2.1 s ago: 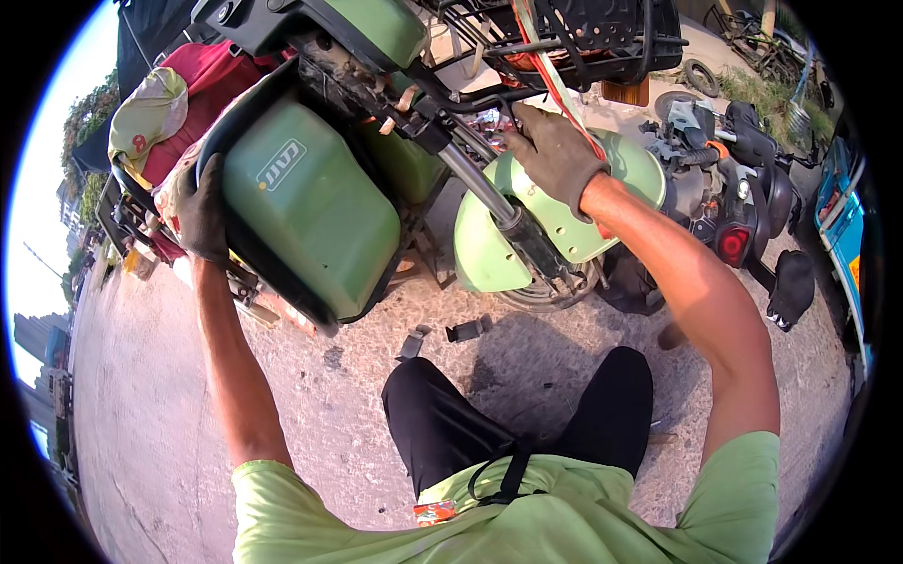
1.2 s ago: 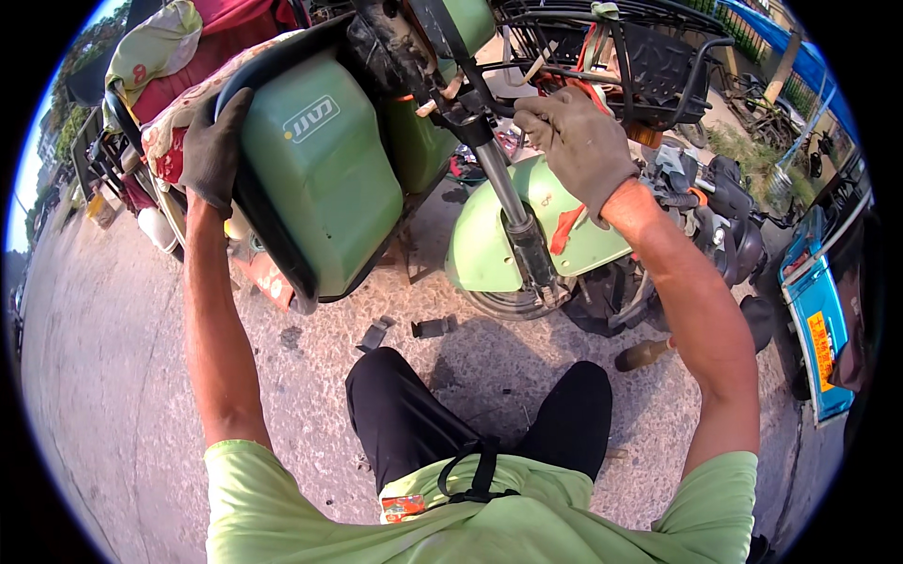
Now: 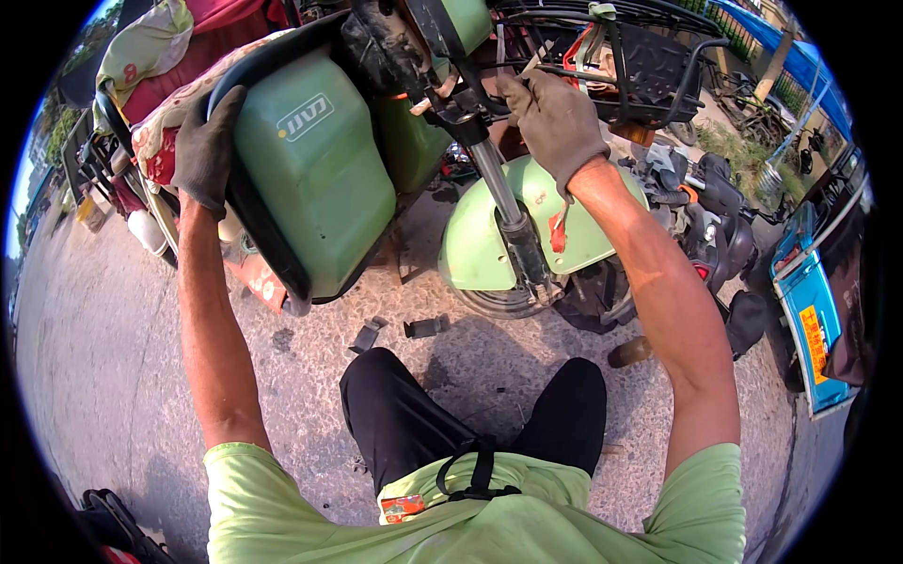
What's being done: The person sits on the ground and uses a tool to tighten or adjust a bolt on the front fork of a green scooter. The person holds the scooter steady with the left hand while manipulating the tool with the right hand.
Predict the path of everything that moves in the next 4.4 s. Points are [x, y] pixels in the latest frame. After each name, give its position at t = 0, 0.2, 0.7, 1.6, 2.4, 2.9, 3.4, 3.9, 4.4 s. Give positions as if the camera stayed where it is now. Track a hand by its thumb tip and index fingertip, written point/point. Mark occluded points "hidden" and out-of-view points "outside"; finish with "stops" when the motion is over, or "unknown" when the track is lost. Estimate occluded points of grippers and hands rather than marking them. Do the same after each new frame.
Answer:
L-shaped metal hex key: [501, 59] [498, 55] [500, 55] [502, 123] [516, 99] [532, 108] [529, 113] [525, 130] [499, 127]
left hand: [237, 86]/[231, 88] [235, 87]/[229, 87] [236, 89]/[227, 89] [226, 96]/[225, 91] [257, 93]/[250, 83] [262, 115]/[260, 102] [255, 103]/[250, 98] [227, 93]/[227, 84] [233, 92]/[228, 84]
right hand: [499, 85]/[516, 92] [482, 72]/[498, 80] [484, 79]/[500, 81] [526, 147]/[517, 151] [509, 85]/[515, 86] [530, 105]/[542, 108] [529, 116]/[533, 126] [531, 163]/[540, 165] [513, 139]/[523, 142]

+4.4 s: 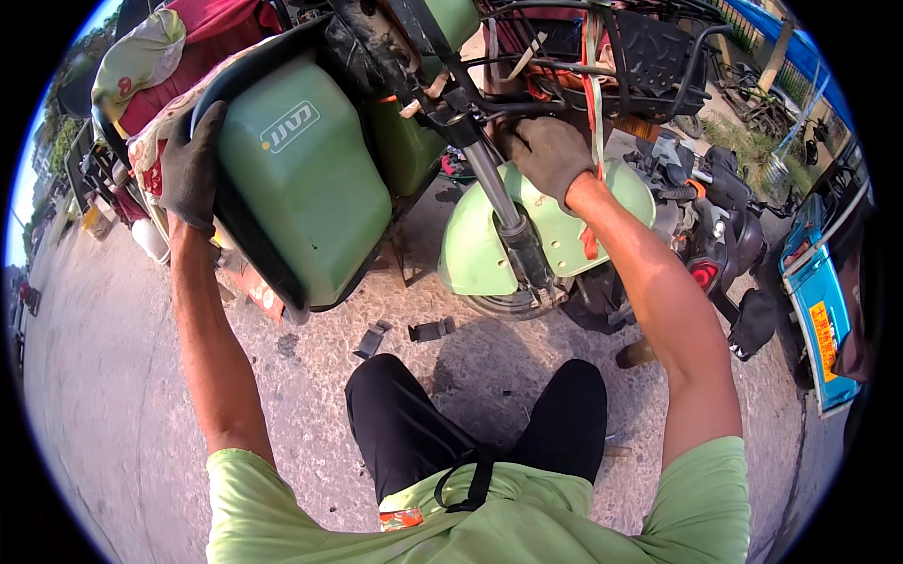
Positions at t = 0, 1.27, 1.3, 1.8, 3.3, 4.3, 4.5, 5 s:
L-shaped metal hex key: [497, 127] [537, 136] [533, 131] [515, 116] [489, 65] [489, 45] [491, 52] [490, 52]
right hand: [511, 139]/[522, 142] [554, 145]/[539, 139] [554, 144]/[538, 137] [543, 131]/[518, 111] [498, 87]/[510, 86] [489, 75]/[506, 73] [500, 85]/[509, 76] [496, 87]/[508, 80]

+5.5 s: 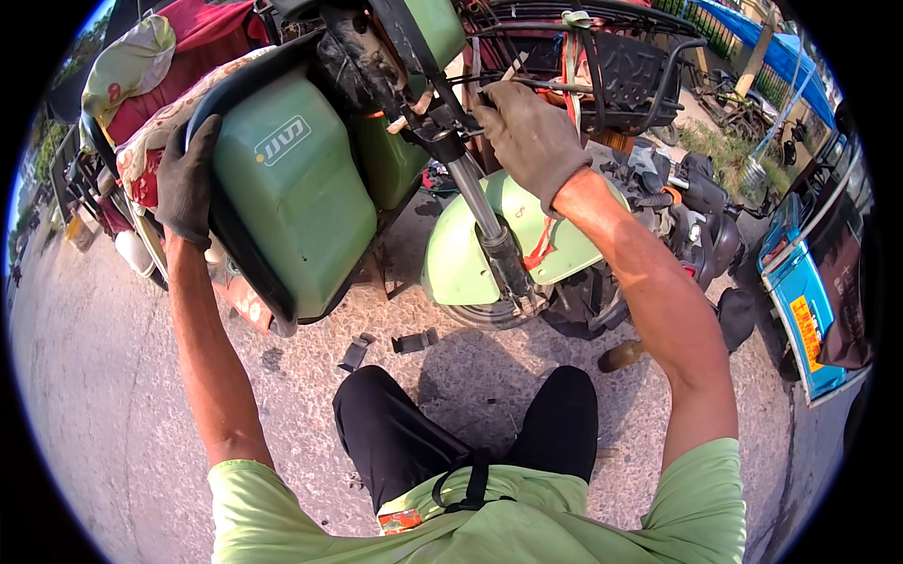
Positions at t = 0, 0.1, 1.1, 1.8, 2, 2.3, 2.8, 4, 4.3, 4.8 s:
L-shaped metal hex key: [474, 73] [475, 75] [457, 107] [496, 147] [503, 149] [499, 149] [486, 143] [499, 139] [493, 125] [487, 108]
right hand: [481, 108]/[492, 102] [481, 111]/[491, 104] [448, 86]/[449, 104] [508, 217]/[508, 215] [525, 185]/[525, 187] [515, 180]/[522, 183] [490, 155]/[496, 158] [528, 150]/[496, 136] [508, 129]/[498, 118] [489, 110]/[487, 103]

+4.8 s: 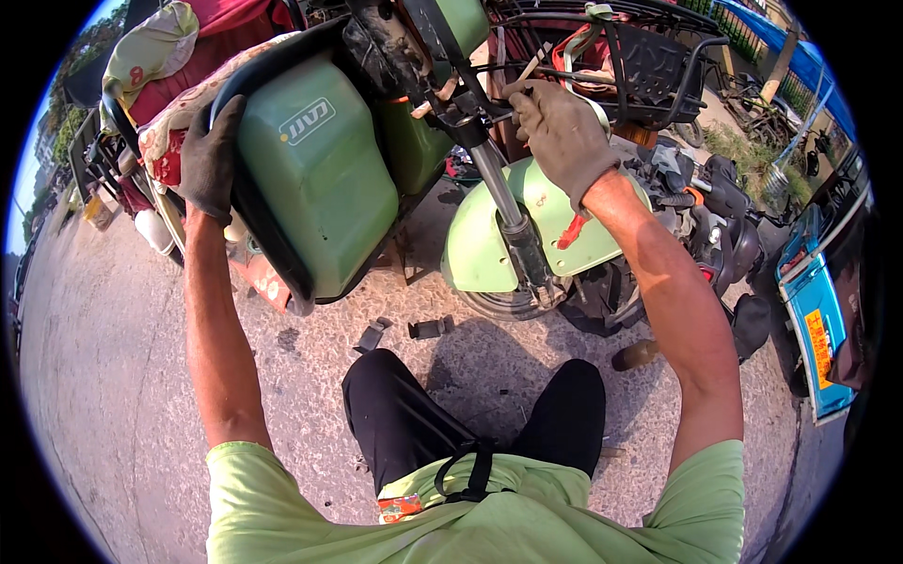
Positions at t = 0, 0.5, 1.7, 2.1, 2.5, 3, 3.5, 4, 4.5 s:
L-shaped metal hex key: [511, 96] [498, 54] [512, 116] [505, 97] [494, 86] [499, 117] [518, 135] [491, 131] [500, 122]
right hand: [512, 98]/[511, 91] [499, 98]/[502, 86] [527, 99]/[516, 124] [526, 130]/[541, 124] [500, 108]/[498, 88] [506, 126]/[499, 92] [535, 163]/[537, 158] [509, 143]/[518, 144] [539, 135]/[539, 131]

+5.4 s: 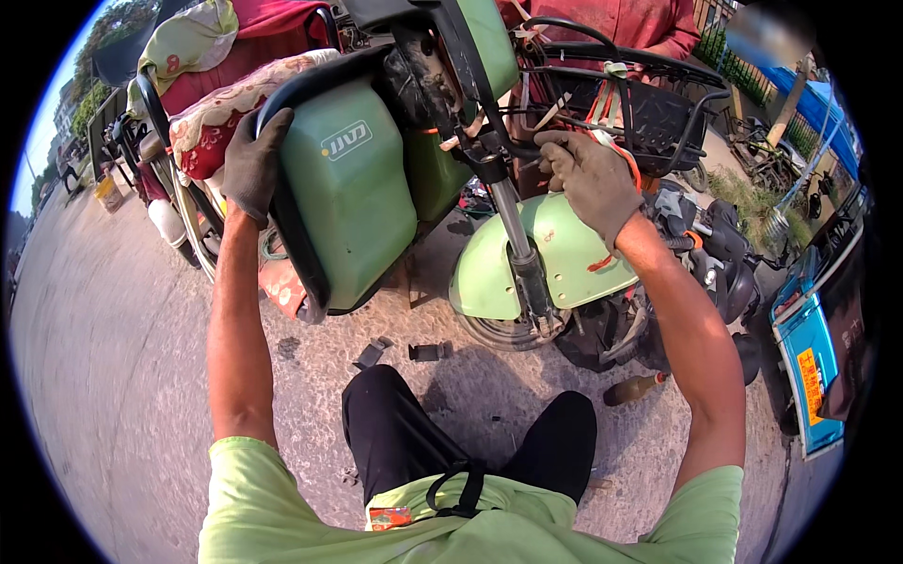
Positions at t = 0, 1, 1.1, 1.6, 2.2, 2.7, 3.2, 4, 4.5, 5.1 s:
L-shaped metal hex key: [539, 144] [522, 99] [523, 94] [520, 97] [521, 103] [519, 101] [525, 101] [529, 162] [537, 173] [525, 169]
right hand: [550, 149]/[543, 144] [515, 125]/[534, 129] [515, 129]/[532, 128] [525, 129]/[525, 124] [525, 131]/[535, 131] [517, 125]/[524, 127] [524, 133]/[527, 134] [535, 174]/[522, 169] [550, 198]/[548, 198] [528, 180]/[532, 181]

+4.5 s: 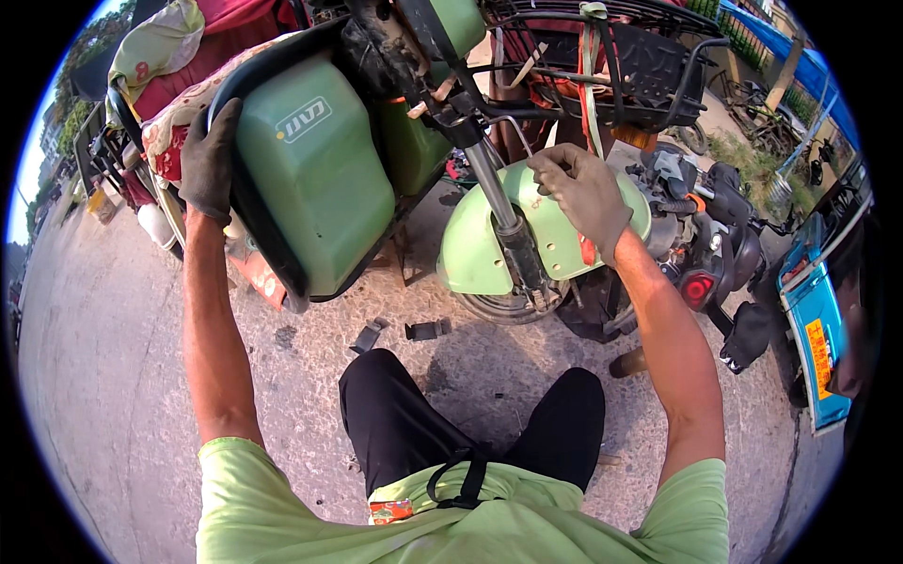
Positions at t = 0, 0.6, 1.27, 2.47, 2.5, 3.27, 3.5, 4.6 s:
L-shaped metal hex key: [519, 135] [509, 134] [518, 130] [496, 60] [495, 61] [494, 55] [497, 55] [506, 123]
right hand: [536, 163]/[535, 163] [513, 144]/[519, 146] [526, 148]/[530, 142] [504, 99]/[500, 89] [504, 98]/[501, 89] [498, 110]/[510, 93] [491, 100]/[512, 91] [535, 151]/[518, 137]

